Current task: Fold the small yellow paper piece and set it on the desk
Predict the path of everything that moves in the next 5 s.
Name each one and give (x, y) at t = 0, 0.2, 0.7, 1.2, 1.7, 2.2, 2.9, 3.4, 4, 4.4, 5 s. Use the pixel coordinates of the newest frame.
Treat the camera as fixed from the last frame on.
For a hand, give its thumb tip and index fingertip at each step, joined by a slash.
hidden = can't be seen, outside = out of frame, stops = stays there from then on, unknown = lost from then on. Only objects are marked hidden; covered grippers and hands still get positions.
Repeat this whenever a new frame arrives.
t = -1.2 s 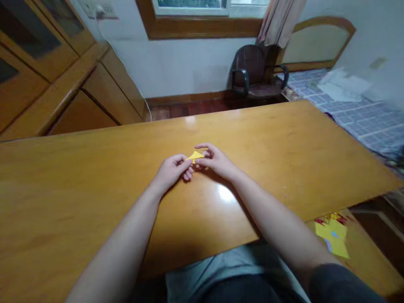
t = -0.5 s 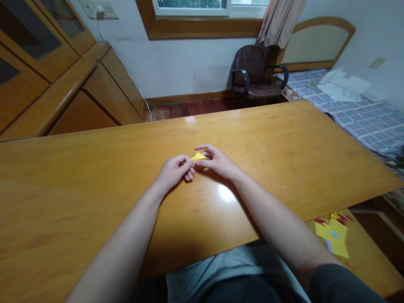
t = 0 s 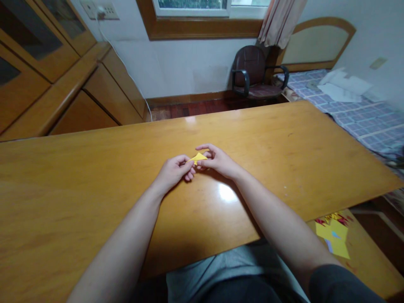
small folded yellow paper: (199, 157) (198, 157) (199, 157) (200, 155) (198, 158) (198, 161) (199, 160) (199, 159) (201, 168) stops
right hand: (198, 164)/(197, 150) (198, 164)/(197, 151) (199, 164)/(198, 149) (199, 161)/(199, 148) (196, 161)/(195, 153) (196, 161)/(195, 153) (194, 163)/(194, 159) (195, 162)/(194, 158) (195, 160)/(197, 163) stops

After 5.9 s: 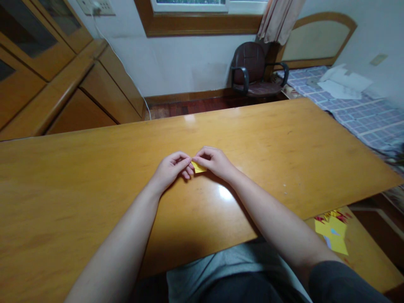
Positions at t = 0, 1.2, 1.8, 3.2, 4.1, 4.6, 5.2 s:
small folded yellow paper: (198, 167) (196, 158) (196, 160) (196, 158) (195, 159) (195, 160) (196, 163)
right hand: (193, 159)/(196, 162) (195, 159)/(197, 151) (194, 161)/(196, 153) (196, 159)/(197, 151) (195, 160)/(197, 152) (195, 161)/(197, 152) (194, 164)/(194, 156)

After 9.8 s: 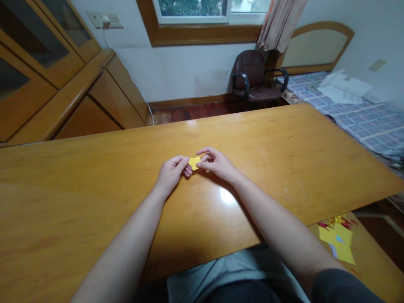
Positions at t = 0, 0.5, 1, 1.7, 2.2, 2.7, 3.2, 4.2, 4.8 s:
left hand: (190, 159)/(190, 168) (184, 155)/(188, 163) (189, 159)/(191, 161) (188, 160)/(188, 158) (189, 160)/(188, 159) (184, 156)/(184, 157) (191, 162)/(189, 158) (191, 163)/(190, 163) (192, 163)/(189, 164)
right hand: (197, 166)/(198, 156) (197, 166)/(199, 155) (197, 165)/(199, 155) (199, 162)/(199, 157) (200, 161)/(199, 157) (200, 161)/(199, 156) (199, 161)/(198, 157) (197, 163)/(196, 164) (195, 163)/(196, 165)

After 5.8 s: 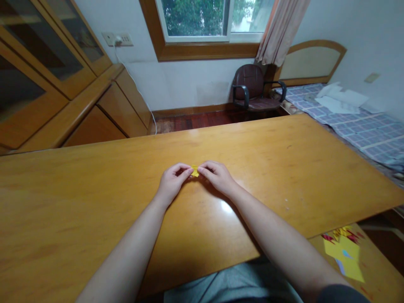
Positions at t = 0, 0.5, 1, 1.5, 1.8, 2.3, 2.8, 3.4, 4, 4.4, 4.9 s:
left hand: (193, 170)/(191, 171) (191, 168)/(187, 165) (188, 166)/(194, 174) (187, 168)/(189, 175) (186, 168)/(188, 174) (185, 168)/(187, 174) (187, 168)/(187, 174) (194, 171)/(191, 175) (192, 172)/(191, 161) stops

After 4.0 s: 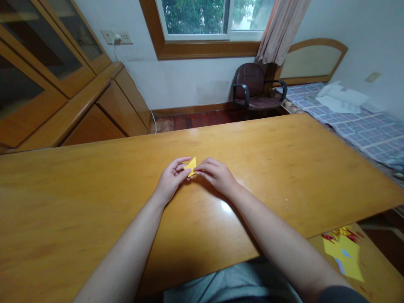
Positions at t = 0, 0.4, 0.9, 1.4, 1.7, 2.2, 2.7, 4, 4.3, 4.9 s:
small folded yellow paper: (191, 167) (192, 168) (192, 166) (196, 171) (196, 172) (194, 170) (196, 178) (193, 173) stops
left hand: (191, 171)/(190, 160) (191, 170)/(190, 160) (191, 169)/(189, 159) (194, 172)/(194, 169) (194, 172)/(195, 169) (189, 166)/(193, 167) (196, 175)/(195, 168) (193, 169)/(190, 163) stops
right hand: (198, 174)/(195, 172) (197, 175)/(193, 174) (198, 171)/(197, 169) (200, 166)/(199, 167) (201, 166)/(201, 168) (202, 168)/(201, 168) (203, 170)/(199, 171) (199, 168)/(199, 168) stops

